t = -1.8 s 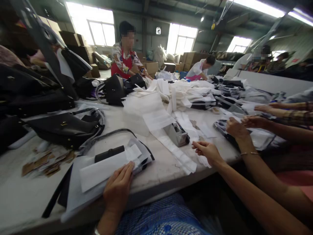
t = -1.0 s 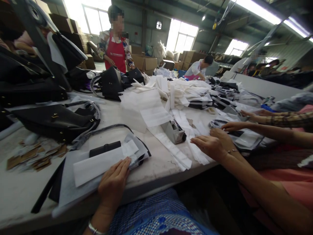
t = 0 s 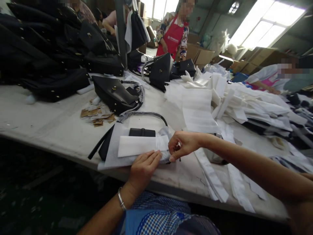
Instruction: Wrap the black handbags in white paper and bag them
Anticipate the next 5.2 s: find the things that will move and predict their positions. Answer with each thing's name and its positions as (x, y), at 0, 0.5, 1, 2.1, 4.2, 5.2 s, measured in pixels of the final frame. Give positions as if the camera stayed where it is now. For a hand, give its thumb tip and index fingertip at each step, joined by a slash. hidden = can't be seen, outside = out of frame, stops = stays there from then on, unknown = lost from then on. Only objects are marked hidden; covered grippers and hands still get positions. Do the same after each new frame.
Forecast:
right hand: (172, 162)/(175, 159) (162, 151)/(162, 149) (161, 151)/(160, 147) (168, 141)/(169, 137) unknown

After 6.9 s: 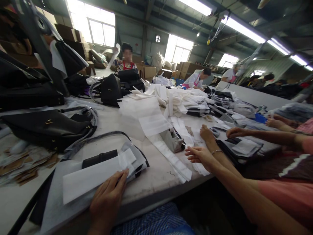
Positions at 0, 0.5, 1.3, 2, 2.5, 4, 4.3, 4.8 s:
black handbag with white paper wrapping: (94, 176) (94, 176) (94, 176) (94, 176) (94, 176) (94, 174) (99, 172) (102, 169)
left hand: (123, 182)/(127, 170) (122, 181)/(127, 169) (123, 181)/(127, 170) (122, 181)/(127, 172) (124, 181)/(128, 175) (111, 187)/(118, 172) (88, 199)/(94, 179) (88, 201)/(92, 183)
right hand: (186, 147)/(186, 151) (185, 149)/(185, 153) (139, 172)/(142, 170) (128, 170)/(127, 168) (124, 169)/(125, 159) (136, 174)/(125, 165) (140, 167)/(132, 163) (125, 180)/(128, 173)

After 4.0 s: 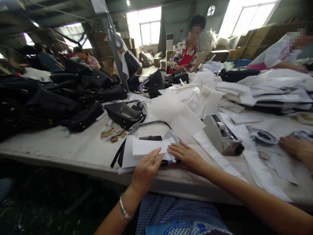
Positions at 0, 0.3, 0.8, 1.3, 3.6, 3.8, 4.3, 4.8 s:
black handbag with white paper wrapping: (147, 149) (150, 149) (152, 147) (144, 138) (145, 140) (146, 140) (144, 143) (145, 143)
white paper strip: hidden hidden hidden hidden (200, 135) (205, 141) (204, 143) (190, 152)
left hand: (158, 163)/(163, 153) (143, 164)/(147, 152) (143, 165)/(146, 154) (139, 162)/(135, 150) stops
right hand: (177, 160)/(167, 150) (182, 156)/(174, 150) (169, 161)/(171, 157) (155, 166)/(152, 150) (207, 149)/(199, 141) (206, 147)/(203, 145) (205, 141)/(202, 142) (186, 156)/(184, 156)

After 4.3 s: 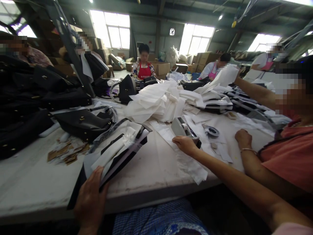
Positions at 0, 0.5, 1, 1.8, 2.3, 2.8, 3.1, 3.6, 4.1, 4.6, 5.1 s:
black handbag with white paper wrapping: (113, 155) (113, 155) (112, 150) (138, 162) (133, 168) (135, 167) (137, 165) (138, 164) stops
white paper strip: (174, 144) (161, 155) (151, 164) (131, 181) (122, 146) (112, 143) (109, 145) (126, 175) (132, 182) (132, 183) (133, 194)
left hand: (107, 179)/(100, 167) (106, 179)/(99, 167) (105, 177)/(95, 167) (125, 183)/(133, 173) (126, 190)/(135, 177) (131, 190)/(138, 178) (130, 191)/(138, 176) (131, 191)/(127, 180) (126, 191)/(132, 175) (134, 197)/(132, 175) (131, 191)/(133, 176)
right hand: (174, 142)/(172, 143) (157, 161)/(156, 161) (124, 169)/(121, 158) (144, 180)/(133, 180) (115, 148)/(118, 146) (108, 138)/(112, 139) (108, 150)/(108, 146) (135, 184)/(127, 190) (144, 203)/(136, 194) (140, 182)/(130, 177) (148, 203)/(137, 203)

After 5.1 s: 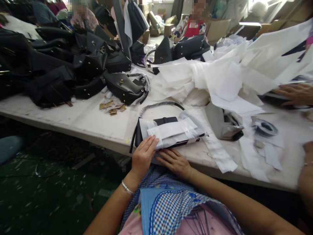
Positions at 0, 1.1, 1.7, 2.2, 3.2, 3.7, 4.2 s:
white paper strip: (156, 151) (159, 161) (159, 156) (154, 144) (155, 138) stops
right hand: (166, 163)/(157, 160) (168, 166)/(161, 169) (167, 159)/(161, 162) (162, 143)/(156, 145) (155, 137)/(156, 137) (225, 118)/(222, 116) (229, 109)/(231, 114)

